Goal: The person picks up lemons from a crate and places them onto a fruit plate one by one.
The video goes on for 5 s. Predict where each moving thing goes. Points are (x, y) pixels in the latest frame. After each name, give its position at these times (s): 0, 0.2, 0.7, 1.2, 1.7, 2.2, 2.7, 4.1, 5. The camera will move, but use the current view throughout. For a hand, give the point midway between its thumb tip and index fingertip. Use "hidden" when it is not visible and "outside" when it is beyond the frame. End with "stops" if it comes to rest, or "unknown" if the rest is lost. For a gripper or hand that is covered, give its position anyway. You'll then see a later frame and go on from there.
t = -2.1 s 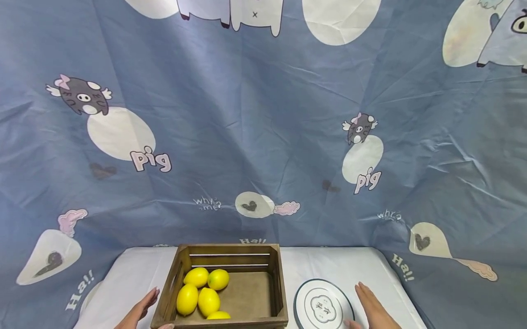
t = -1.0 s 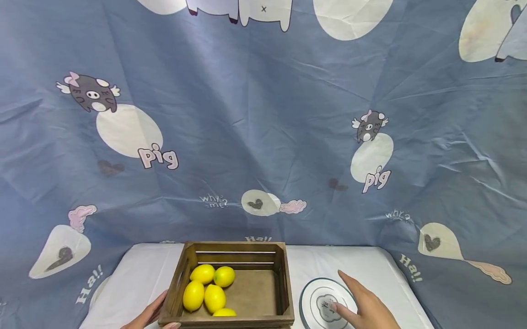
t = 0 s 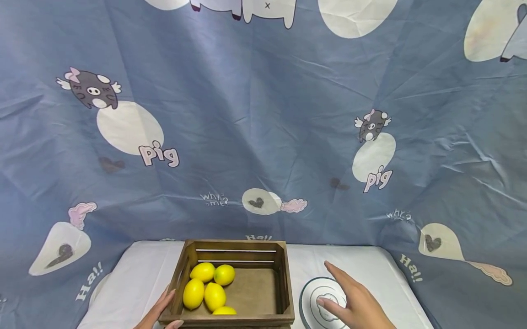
right hand: (314, 280) (309, 278) (291, 276) (274, 279) (265, 279) (252, 279) (243, 273) (217, 269) (217, 276)

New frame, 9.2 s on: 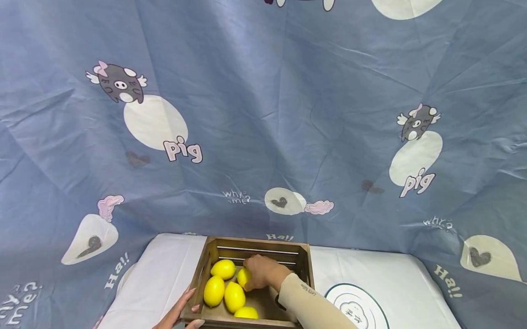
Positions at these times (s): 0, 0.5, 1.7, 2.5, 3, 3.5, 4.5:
yellow lemon: (245, 277) (245, 278) (241, 278) (245, 282) (260, 280) (270, 279) (295, 278)
right hand: (241, 280) (240, 279) (232, 280) (235, 286) (251, 283) (258, 283) (283, 280)

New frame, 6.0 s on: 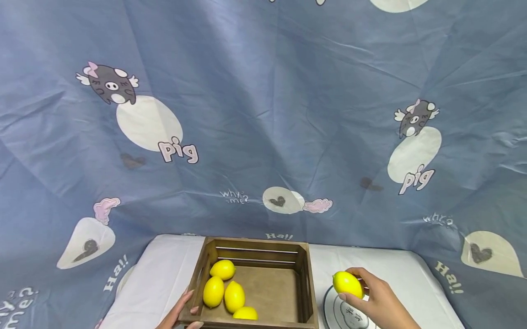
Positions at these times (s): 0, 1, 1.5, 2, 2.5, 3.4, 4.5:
yellow lemon: (348, 285) (359, 293) (359, 294) (353, 294) (352, 292) (350, 293) (347, 294)
right hand: (335, 283) (349, 292) (352, 292) (347, 292) (347, 291) (345, 292) (344, 287)

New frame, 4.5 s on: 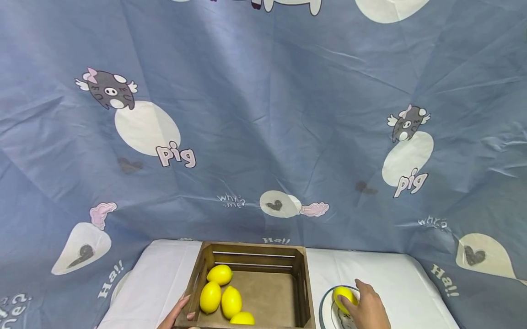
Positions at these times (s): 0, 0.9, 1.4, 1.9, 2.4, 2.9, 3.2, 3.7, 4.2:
right hand: (342, 291) (330, 271) (320, 265) (303, 260) (280, 266) (255, 282) (246, 291) (234, 295) (233, 314)

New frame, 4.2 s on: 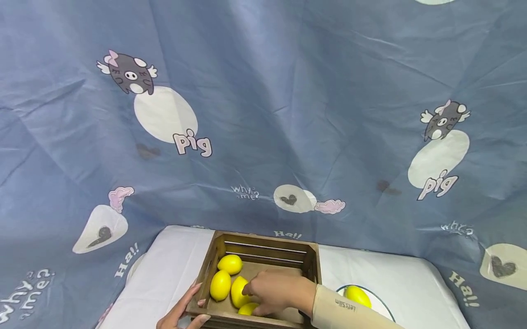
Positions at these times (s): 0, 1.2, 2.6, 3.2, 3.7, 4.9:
yellow lemon: (249, 311) (249, 311) hidden (257, 305) (255, 303) (256, 300)

